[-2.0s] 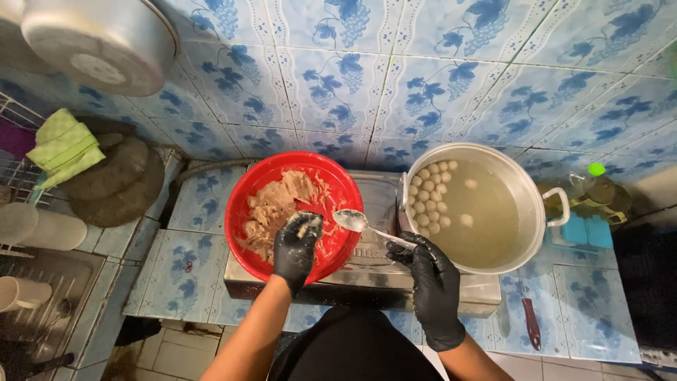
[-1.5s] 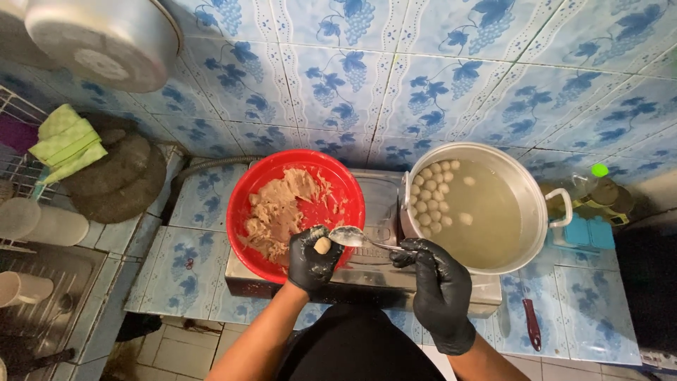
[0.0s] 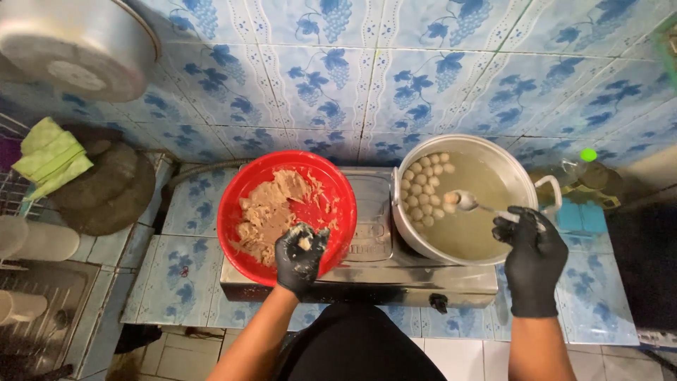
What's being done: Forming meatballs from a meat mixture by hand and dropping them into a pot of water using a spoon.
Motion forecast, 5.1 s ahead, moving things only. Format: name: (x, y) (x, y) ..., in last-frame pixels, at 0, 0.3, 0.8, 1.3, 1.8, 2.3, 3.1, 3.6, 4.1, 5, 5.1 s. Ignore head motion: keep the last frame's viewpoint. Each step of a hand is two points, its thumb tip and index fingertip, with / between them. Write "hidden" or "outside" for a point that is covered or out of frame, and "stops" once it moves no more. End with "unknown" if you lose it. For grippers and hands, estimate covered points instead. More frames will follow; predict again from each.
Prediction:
metal spoon: (487, 208) (484, 199) (502, 187) (427, 218) (410, 222) (410, 225) (404, 230) (401, 234) (392, 238) (359, 235) (359, 236)
raw meatball: (452, 198) (465, 192) (463, 192) hidden hidden hidden hidden hidden hidden hidden hidden
raw meatball: hidden hidden hidden hidden hidden hidden hidden (294, 220) (300, 225) (311, 235) (313, 238)
left hand: (312, 233)/(304, 239) (328, 228)/(317, 240) (314, 218)/(307, 227) (296, 245)/(294, 224) (296, 251)/(297, 237) (302, 231)/(305, 223) (305, 208)/(308, 224) (283, 207)/(298, 226) (297, 207)/(308, 206) (323, 226)/(313, 244) (326, 226)/(314, 244)
right hand: (527, 215)/(510, 210) (501, 206)/(494, 197) (525, 207)/(519, 193) (474, 241)/(465, 225) (453, 243)/(441, 230) (452, 243)/(441, 231) (450, 246)/(438, 235) (445, 249)/(435, 238) (434, 251)/(423, 239) (400, 250)/(388, 240) (400, 251)/(387, 241)

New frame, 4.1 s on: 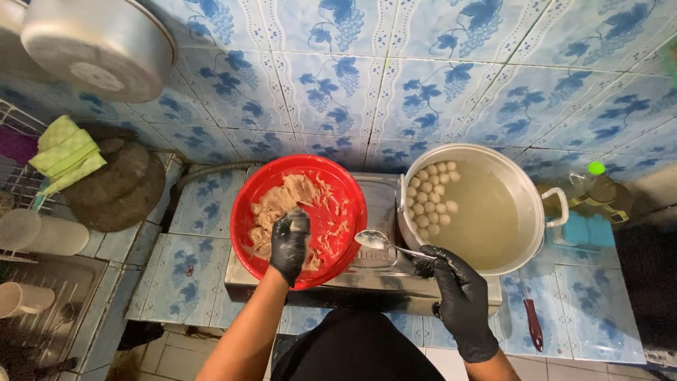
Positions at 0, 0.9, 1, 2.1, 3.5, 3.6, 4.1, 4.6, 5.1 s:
metal spoon: (397, 248) (364, 243) (364, 245) (477, 232) (409, 246) (408, 246) (405, 250) (400, 250) (398, 250)
raw meatball: (306, 232) (316, 242) (318, 244) (441, 223) hidden hidden hidden hidden hidden
left hand: (303, 213)/(314, 212) (329, 233)/(318, 250) (331, 233)/(319, 250) (330, 234)/(320, 247) (303, 251)/(301, 237) (303, 250)/(302, 239) (300, 247)/(300, 233) (280, 220)/(288, 220) (325, 228)/(315, 243)
right hand: (438, 262)/(428, 249) (405, 260)/(393, 250) (404, 261)/(392, 251) (515, 244)/(501, 235) (445, 266)/(435, 253) (443, 267)/(433, 253) (437, 268)/(426, 256) stops

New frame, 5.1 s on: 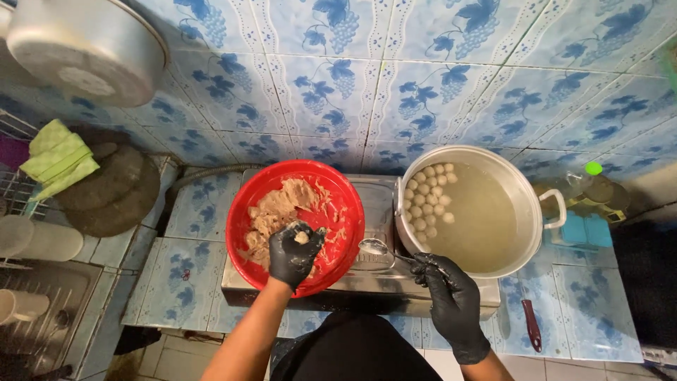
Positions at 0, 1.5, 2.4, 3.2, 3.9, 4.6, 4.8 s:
metal spoon: (395, 254) (372, 247) (353, 253) (416, 239) (481, 229) (352, 240) (340, 230)
raw meatball: (301, 237) (313, 252) (323, 252) (383, 235) hidden hidden hidden
left hand: (321, 231)/(310, 247) (336, 245)/(320, 261) (341, 243)/(340, 256) (332, 241)/(324, 246) (327, 239)/(319, 241) (315, 266)/(313, 242) (314, 265)/(315, 241)
right hand: (430, 270)/(420, 258) (424, 261)/(411, 247) (386, 264)/(376, 252) (469, 247)/(457, 236) (503, 246)/(498, 234) (385, 254)/(375, 243) (367, 240)/(360, 230)

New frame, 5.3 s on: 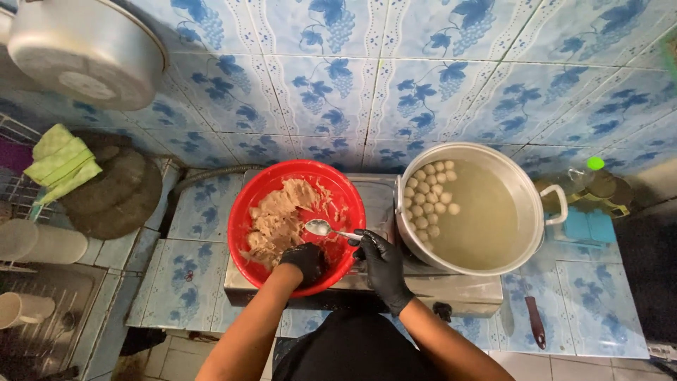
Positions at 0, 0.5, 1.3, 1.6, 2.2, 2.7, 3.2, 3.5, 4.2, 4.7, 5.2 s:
metal spoon: (336, 232) (333, 233) (339, 234) (343, 241) (346, 252) (354, 251) (361, 264) (336, 252) (313, 242) (329, 249) (341, 254)
raw meatball: hidden hidden (298, 237) (295, 238) (289, 238) (283, 239) (291, 247) (295, 247) (304, 242) (307, 249) (310, 255)
left hand: (322, 271)/(317, 260) (322, 257)/(318, 260) (323, 236)/(310, 242) (290, 227)/(301, 234) (287, 228)/(290, 251) (311, 234)/(290, 250) (308, 235)/(299, 254) (305, 238)/(310, 249) (311, 240)/(322, 239) (318, 251)/(316, 259) (327, 257)/(328, 261)
right hand: (364, 237)/(357, 229) (360, 239)/(353, 230) (365, 243)/(358, 234) (372, 251)/(364, 243) (377, 267)/(370, 254) (389, 269)/(380, 255) (415, 265)/(396, 259) (386, 266)/(368, 252) (338, 253)/(330, 243) (359, 241)/(347, 246) (378, 244)/(362, 257)

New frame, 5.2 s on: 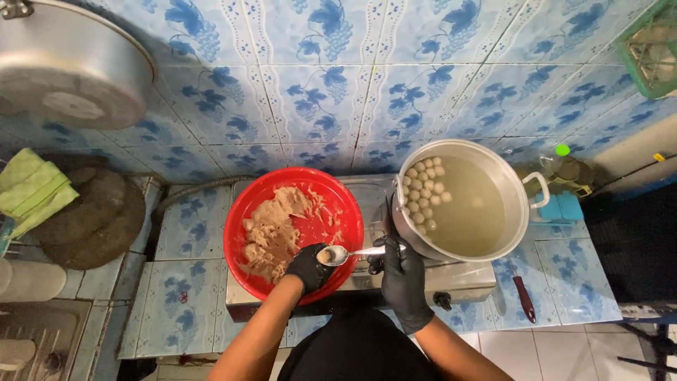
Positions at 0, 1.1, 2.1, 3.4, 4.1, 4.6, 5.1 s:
metal spoon: (355, 252) (492, 216) (336, 255) (308, 225) (297, 261) (313, 261) (325, 235)
small lump of meat paste: hidden hidden hidden hidden hidden (297, 245) (309, 227)
left hand: (333, 258)/(334, 262) (317, 267)/(315, 252) (255, 228)/(289, 221) (246, 213)/(284, 200) (253, 217)/(268, 194) (304, 260)/(295, 208) (311, 270)/(316, 241)
right hand: (391, 238)/(376, 253) (517, 242)/(510, 233) (356, 275)/(355, 276) (332, 265)/(320, 236) (311, 279)/(295, 275) (333, 276)/(328, 284) (336, 249)/(331, 243)

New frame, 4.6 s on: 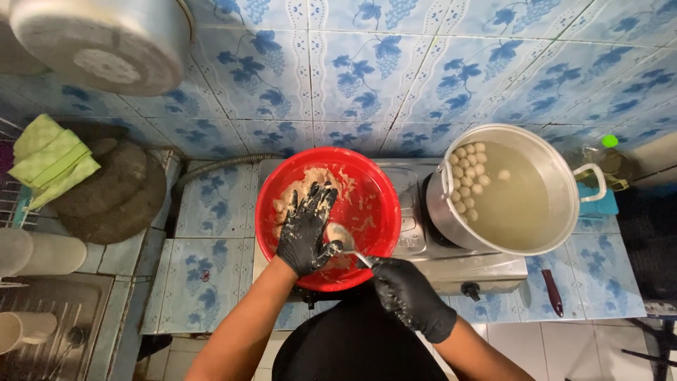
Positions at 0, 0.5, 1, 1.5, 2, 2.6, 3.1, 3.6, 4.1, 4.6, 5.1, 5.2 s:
metal spoon: (352, 250) (364, 222) (344, 244) (382, 209) (356, 230) (347, 250) (362, 234) (351, 248) (359, 252) (365, 234) (343, 254) (348, 248)
small lump of meat paste: (335, 232) (348, 213) (323, 235) (366, 195) (338, 220) (328, 244) (344, 223) (336, 240) (342, 246) (345, 221) (326, 245) (329, 238)
left hand: (345, 248)/(335, 193) (343, 257)/(349, 228) (337, 246)/(349, 230) (354, 279)/(359, 249) (219, 214)/(292, 171) (242, 209)/(314, 189) (248, 212)/(318, 194) (285, 212)/(341, 209) (305, 221)/(331, 204) (339, 256)/(348, 229) (345, 255)/(355, 226) (338, 253)/(352, 224)
right hand: (374, 266)/(367, 275) (376, 239)/(369, 232) (362, 256)/(349, 251) (401, 231)/(391, 226) (377, 243)/(369, 247) (372, 262)/(360, 253) (381, 252)/(372, 243) (369, 267)/(356, 252) (381, 267)/(369, 258) (382, 254)/(372, 239) (365, 276)/(350, 264) (367, 268)/(355, 254)

